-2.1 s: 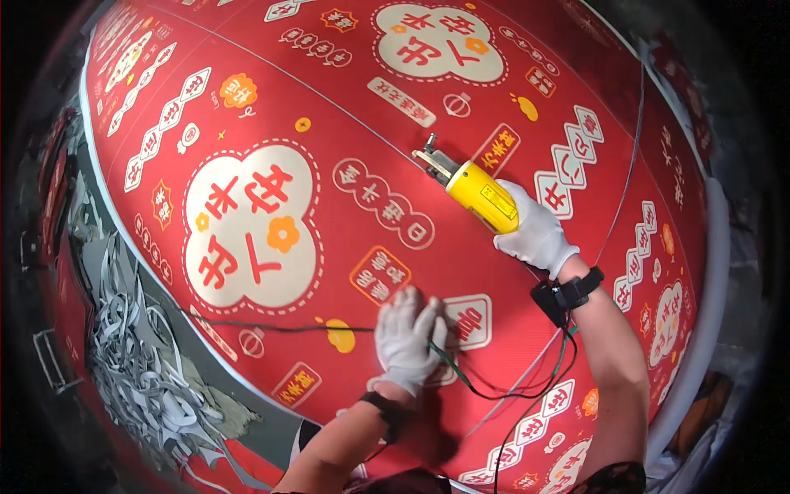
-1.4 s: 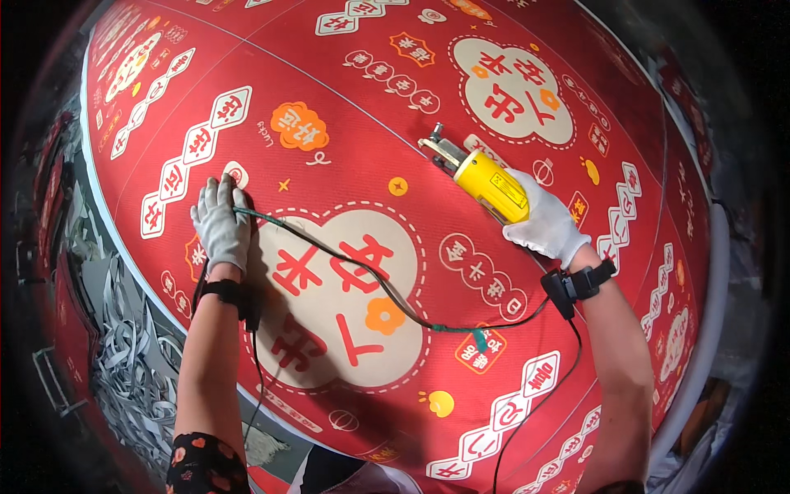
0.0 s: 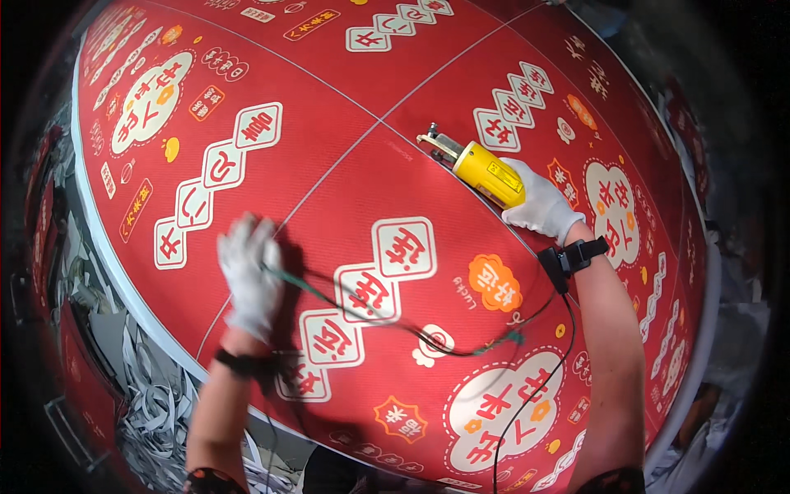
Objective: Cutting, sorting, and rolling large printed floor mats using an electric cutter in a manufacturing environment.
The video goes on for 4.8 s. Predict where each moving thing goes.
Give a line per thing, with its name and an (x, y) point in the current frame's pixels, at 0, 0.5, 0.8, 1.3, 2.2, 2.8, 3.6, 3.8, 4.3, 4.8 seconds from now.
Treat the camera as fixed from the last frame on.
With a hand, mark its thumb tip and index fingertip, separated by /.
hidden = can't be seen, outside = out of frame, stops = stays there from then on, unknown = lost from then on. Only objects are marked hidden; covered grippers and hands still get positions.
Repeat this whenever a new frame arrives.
yellow electric cutter: (481, 170) (428, 136) (388, 105) (325, 63) (257, 28) (228, 17) (208, 8) (205, 7) (196, 5) (184, 2)
black power cord with green tape: (352, 314) (310, 261) (306, 270) (283, 265) (195, 104) (172, 109) (143, 69) (154, 50) (164, 36) (158, 39)
left hand: (273, 247)/(268, 226) (234, 204)/(234, 185) (237, 208)/(237, 188) (248, 214)/(245, 191) (153, 97)/(155, 88) (153, 100)/(156, 90) (124, 65)/(124, 69) (117, 82)/(113, 78) (129, 62)/(128, 66) (129, 63)/(124, 71)
right hand: (506, 214)/(502, 163) (454, 176)/(453, 126) (411, 145)/(414, 101) (344, 90)/(350, 55) (262, 42)/(273, 20) (231, 28)/(243, 10) (206, 17)/(218, 1) (203, 16)/outside (194, 13)/outside (184, 9)/outside

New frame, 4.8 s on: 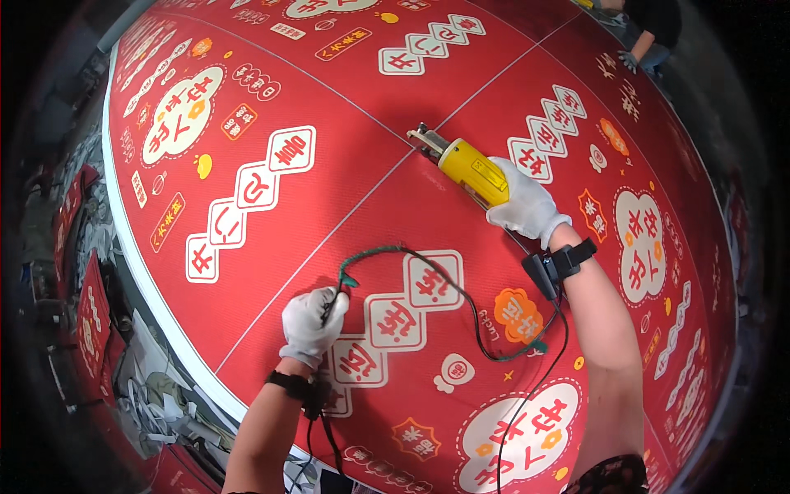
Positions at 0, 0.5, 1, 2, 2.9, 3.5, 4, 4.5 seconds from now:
yellow electric cutter: (468, 167) (409, 115) (359, 83) (285, 44) (248, 26) (232, 20) (221, 14) (214, 12)
black power cord with green tape: (417, 254) (423, 262) (271, 166) (260, 127) (196, 74) (192, 71) (179, 68) (180, 43)
left hand: (343, 296)/(332, 311) (361, 312)/(353, 323) (211, 168)/(216, 152) (209, 151)/(215, 133) (160, 86)/(164, 76) (163, 84)/(166, 76) (163, 85)/(169, 78) (170, 46)/(178, 45)
right hand: (494, 212)/(491, 162) (429, 155)/(430, 112) (372, 113)/(378, 77) (294, 63)/(304, 39) (248, 36)/(260, 17) (232, 30)/(243, 12) (220, 23)/(231, 7) (210, 18)/(221, 4)

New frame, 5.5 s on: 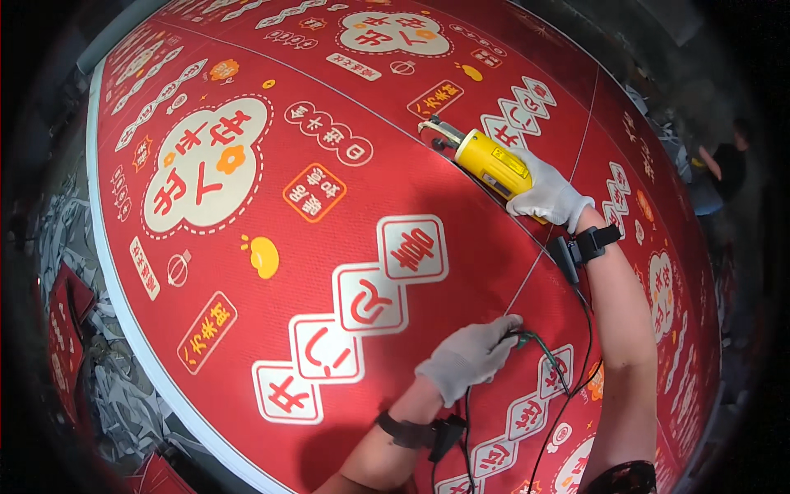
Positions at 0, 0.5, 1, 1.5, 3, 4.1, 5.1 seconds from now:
yellow electric cutter: (485, 161) (440, 120) (378, 86) (326, 60) (236, 31) (211, 25) (193, 20)
black power cord with green tape: (546, 350) (507, 324) (314, 176) (304, 157) (193, 68) (180, 53) (155, 55)
left hand: (511, 340)/(513, 321) (456, 308)/(468, 292) (271, 149)/(293, 144) (275, 138)/(298, 136) (170, 70)/(180, 66) (178, 58)/(188, 59) (152, 49)/(150, 54)
right hand: (508, 209)/(499, 156) (467, 165)/(464, 116) (395, 119)/(397, 82) (337, 83)/(345, 55) (235, 40)/(248, 25) (209, 32)/(221, 19) (188, 26)/(200, 14)

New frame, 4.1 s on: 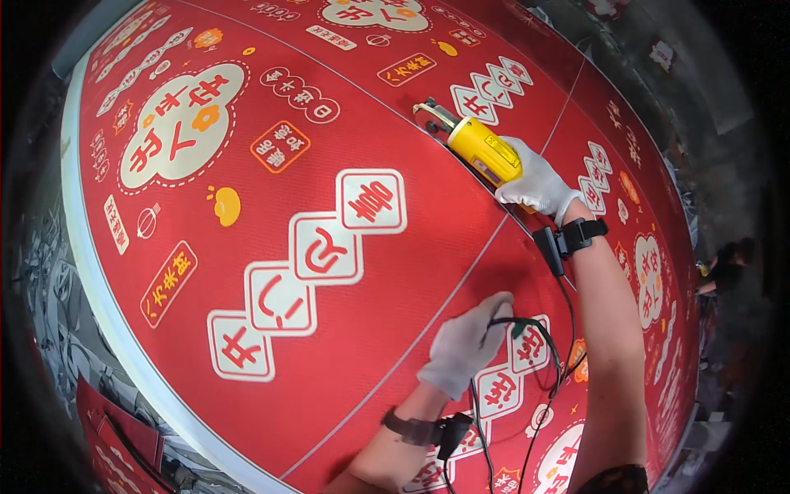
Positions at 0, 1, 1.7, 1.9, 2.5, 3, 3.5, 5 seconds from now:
yellow electric cutter: (478, 147) (366, 59) (298, 24) (282, 15) (244, 6) outside outside outside
black power cord with green tape: (546, 336) (272, 142) (250, 93) (255, 86) (209, 62) (180, 39) (178, 27) (155, 18)
left hand: (505, 311)/(503, 295) (236, 101)/(232, 116) (233, 79)/(231, 104) (239, 80)/(237, 105) (197, 72)/(207, 71) (168, 33)/(171, 40) (173, 25)/(174, 37) (145, 21)/(148, 24)
right hand: (501, 194)/(498, 143) (382, 89)/(389, 54) (303, 42)/(318, 18) (285, 31)/(301, 10) (247, 15)/outside (225, 8)/outside (217, 4)/outside outside

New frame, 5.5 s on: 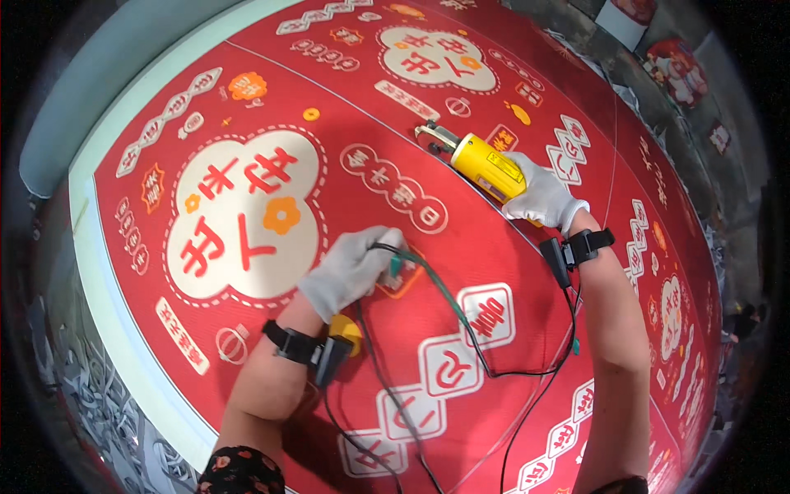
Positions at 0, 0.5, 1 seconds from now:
yellow electric cutter: (481, 164) (419, 117) (370, 84)
black power cord with green tape: (444, 290) (452, 279) (461, 267)
left hand: (395, 234)/(401, 253) (396, 241)/(409, 247) (412, 252)/(418, 249)
right hand: (505, 212)/(501, 158) (444, 157)/(441, 113) (386, 115)/(390, 81)

